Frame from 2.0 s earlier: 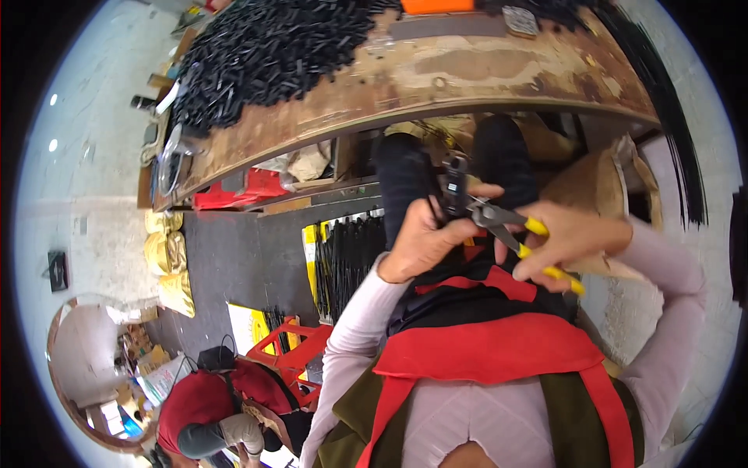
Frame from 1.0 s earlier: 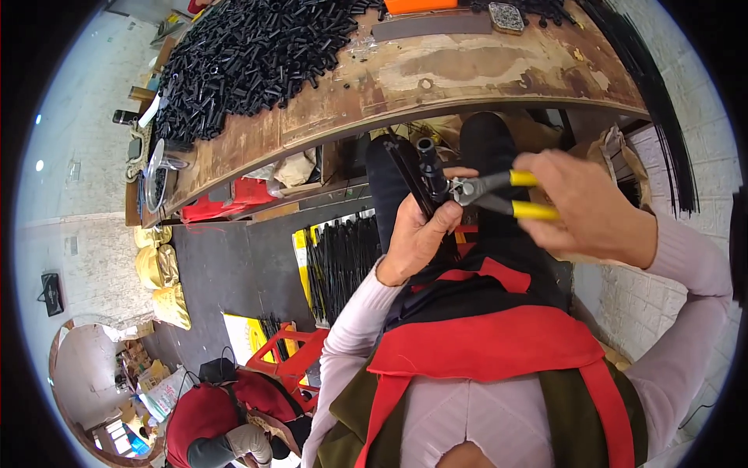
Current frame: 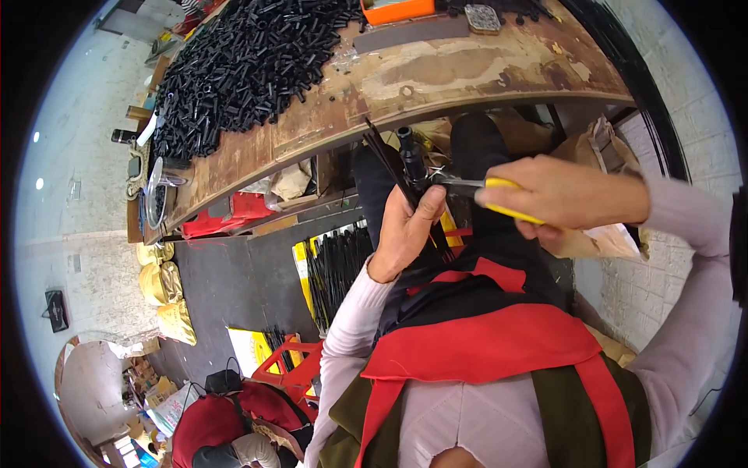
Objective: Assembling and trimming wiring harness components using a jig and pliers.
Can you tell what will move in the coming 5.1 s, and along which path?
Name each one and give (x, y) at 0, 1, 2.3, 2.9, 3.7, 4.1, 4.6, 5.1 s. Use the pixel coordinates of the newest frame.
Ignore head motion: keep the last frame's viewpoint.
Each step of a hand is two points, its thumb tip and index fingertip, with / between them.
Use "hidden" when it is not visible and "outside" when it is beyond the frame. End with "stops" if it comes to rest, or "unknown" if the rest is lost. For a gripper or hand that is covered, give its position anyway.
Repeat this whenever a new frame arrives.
yellow-handled pliers: (485, 191) (490, 190) (492, 223) (477, 199) (488, 206) (481, 210) (479, 223) (479, 214)
black umbrella rib assembly: (410, 181) (405, 185) (416, 199) (402, 188) (408, 186) (405, 188) (405, 200) (403, 193)
left hand: (440, 187)/(441, 195) (438, 195)/(436, 200) (446, 214)/(444, 207) (437, 192)/(439, 165) (442, 199)/(454, 175) (444, 206)/(449, 184) (439, 222)/(439, 206) (441, 217)/(444, 196)
right hand: (488, 207)/(516, 220) (510, 191)/(476, 161) (504, 255)/(487, 215) (490, 228)/(477, 187) (514, 236)/(501, 224) (496, 235)/(493, 230) (482, 230)/(473, 242) (473, 219)/(494, 253)

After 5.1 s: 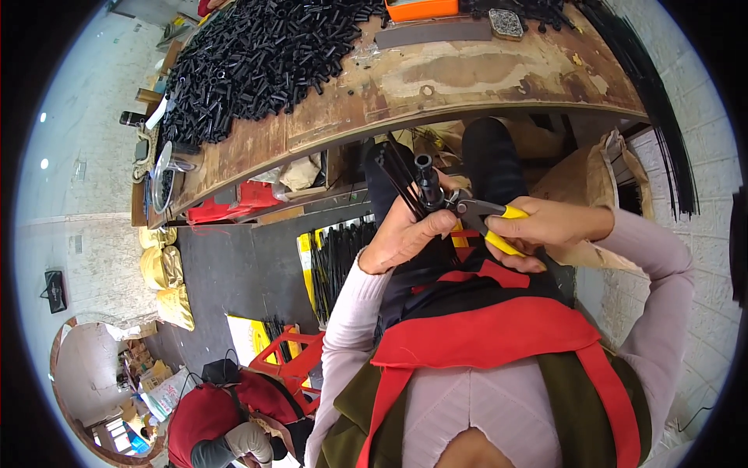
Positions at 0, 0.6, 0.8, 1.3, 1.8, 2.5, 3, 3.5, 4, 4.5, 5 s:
yellow-handled pliers: (493, 221) (520, 40) (506, 26) outside (508, 101) (531, 157) (533, 180) (519, 188) (502, 209) (510, 220) (497, 218)
black umbrella rib assembly: (421, 195) (430, 152) (425, 148) (427, 162) (423, 174) (425, 190) (434, 192) (433, 195) (432, 191) (434, 189) (423, 195)
left hand: (458, 222)/(460, 201) (454, 152)/(458, 141) (449, 146)/(456, 145) (452, 161)/(456, 160) (414, 182)/(445, 153) (422, 202)/(458, 163) (432, 204)/(469, 166) (426, 206)/(465, 168) (431, 204)/(466, 163) (418, 195)/(470, 178) (411, 200)/(465, 195)
right hand: (488, 225)/(505, 260) (523, 58)/(523, 51) (516, 35)/(517, 32) (505, 6)/(510, 12) (483, 126)/(478, 128) (487, 177)/(488, 171) (479, 197)/(485, 181) (475, 200)/(477, 186) (471, 205)/(473, 194) (516, 226)/(517, 213) (505, 228)/(479, 194)

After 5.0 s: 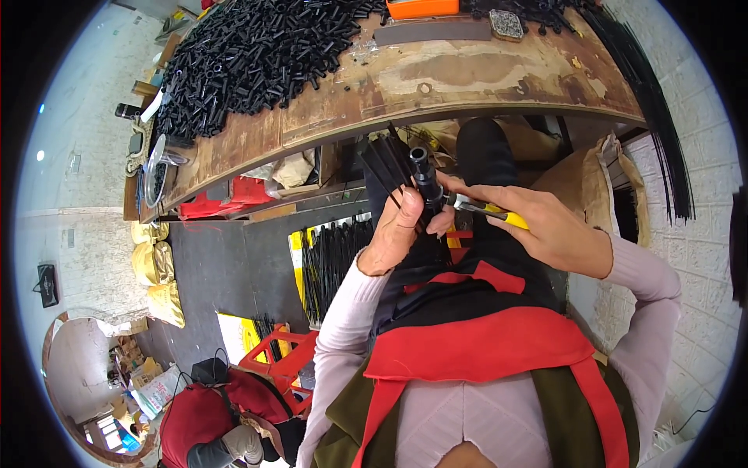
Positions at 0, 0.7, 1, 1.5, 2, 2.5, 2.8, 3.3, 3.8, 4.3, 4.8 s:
yellow-handled pliers: (496, 213) (493, 220) (497, 207) (474, 152) (518, 67) stops
black umbrella rib assembly: (418, 190) (411, 179) (408, 176) (401, 151) (339, 182) (511, 164) (474, 228) (457, 178) (471, 182) (458, 192) (471, 187)
left hand: (407, 193)/(461, 191) (402, 182)/(456, 182) (391, 178)/(452, 178) (382, 143)/(430, 126) (219, 200)/(243, 168) (413, 168)/(431, 160) (435, 215)/(457, 217) (458, 177)/(451, 154) (486, 185)/(462, 174) (462, 197)/(446, 177) (467, 186)/(468, 176)
right hand: (501, 226)/(475, 191) (490, 229)/(467, 251) (497, 222)/(478, 191) (481, 160)/(470, 134) (469, 247)/(454, 237) (588, 180)/(597, 146) (492, 228)/(492, 189) (465, 173)/(460, 152) (486, 183)/(496, 170) (478, 186)/(486, 171) (497, 153)/(491, 142)

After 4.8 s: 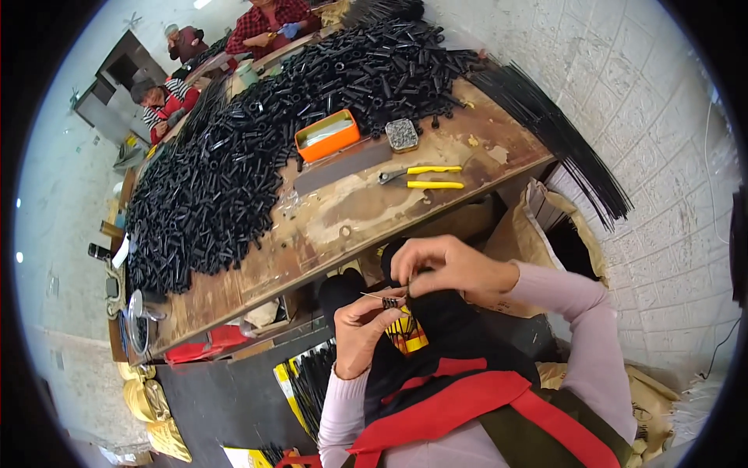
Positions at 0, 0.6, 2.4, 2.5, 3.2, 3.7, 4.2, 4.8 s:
black umbrella rib assembly: (399, 314) (397, 295) (399, 332) (399, 332) (447, 308) (411, 318) (356, 309) (339, 318)
black plastic end cap: (435, 123) (418, 116) (384, 332) (384, 332) (458, 303) (397, 306) (303, 307) (280, 329)
left hand: (397, 313)/(396, 303) (398, 293)/(392, 287) (404, 320)/(401, 304) (403, 320)/(400, 304) (440, 296)/(449, 288) (413, 300)/(393, 286) (332, 299)/(321, 273) (316, 313)/(311, 285)
right hand: (411, 280)/(404, 272) (420, 128)/(420, 122) (413, 309)/(408, 298) (412, 310)/(407, 298) (468, 295)/(463, 281) (413, 293)/(408, 259) (370, 322)/(367, 318) (363, 328)/(363, 323)

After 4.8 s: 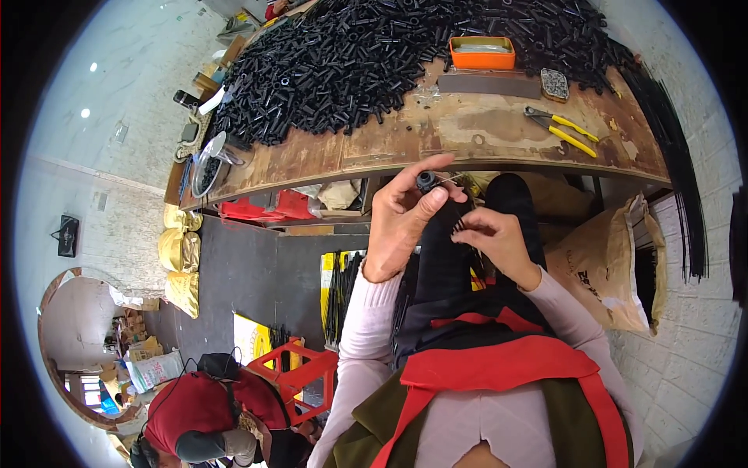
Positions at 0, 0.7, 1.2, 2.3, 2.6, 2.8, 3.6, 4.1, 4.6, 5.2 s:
yellow-handled pliers: (560, 128) (560, 128) (559, 124) (530, 253) (553, 245) (560, 264) (554, 252) (537, 245) (537, 245) (557, 91)
black umbrella rib assembly: (450, 215) (451, 187) (475, 172) (471, 256) (492, 244) (498, 241) (501, 230) (488, 234) (486, 233) (491, 198)
black plastic end cap: (425, 181) (431, 164) (471, 160) (470, 244) (492, 232) (497, 228) (501, 215) (486, 218) (484, 222) (484, 175)
left hand: (447, 192)/(446, 166) (441, 163)/(445, 157) (490, 168)/(485, 160) (498, 270)/(502, 220) (520, 258)/(524, 218) (522, 250)/(527, 216) (523, 235)/(529, 203) (504, 231)/(503, 220) (496, 233)/(493, 226) (485, 172)/(499, 187)
right hand: (460, 240)/(460, 235) (495, 215)/(495, 212) (564, 141)/(568, 123) (548, 263)/(532, 232) (555, 276)/(553, 234) (562, 287)/(555, 255) (562, 281)/(551, 262) (538, 263)/(531, 260) (529, 260)/(538, 274) (568, 100)/(564, 93)

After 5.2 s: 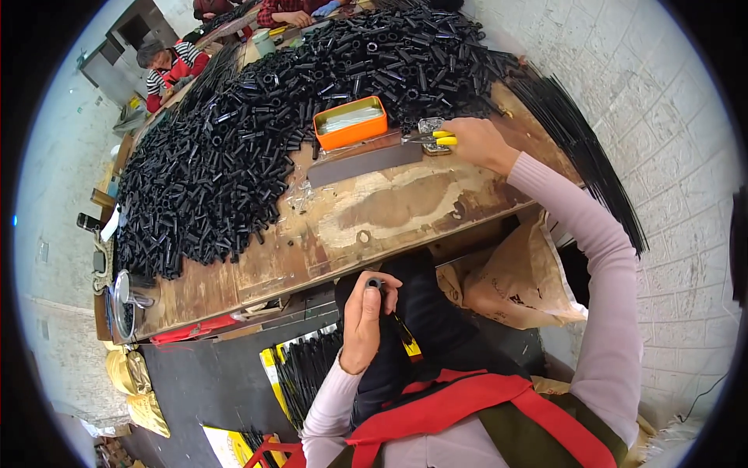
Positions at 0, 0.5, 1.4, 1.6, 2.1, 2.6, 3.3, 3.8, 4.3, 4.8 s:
yellow-handled pliers: (437, 138) (433, 129) (453, 248) (450, 264) (444, 267) (450, 300) (445, 309) (461, 301) (447, 166) (458, 174)
black umbrella rib assembly: (388, 307) (389, 309) (399, 343) (396, 353) (394, 353) (368, 340) (385, 349) (400, 354) (194, 392) (321, 366)
black plastic end cap: (374, 284) (382, 288) (393, 315) (390, 326) (390, 325) (348, 309) (375, 325) (396, 330) hidden hidden
left hand: (373, 288)/(394, 286) (381, 291)/(402, 289) (377, 325)/(404, 283) (374, 335)/(407, 295) (373, 334)/(404, 293) (338, 319)/(375, 289) (356, 329)/(393, 324) (382, 339)/(414, 325) (62, 390)/(69, 374) (317, 349)/(313, 342)
right hand: (452, 142)/(446, 135) (442, 137)/(439, 130) (422, 306)/(415, 305) (420, 328)/(414, 321) (413, 334)/(410, 327) (435, 338)/(438, 334) (433, 348)/(454, 352) (461, 351)/(448, 335) (435, 206)/(423, 178) (465, 231)/(452, 216)

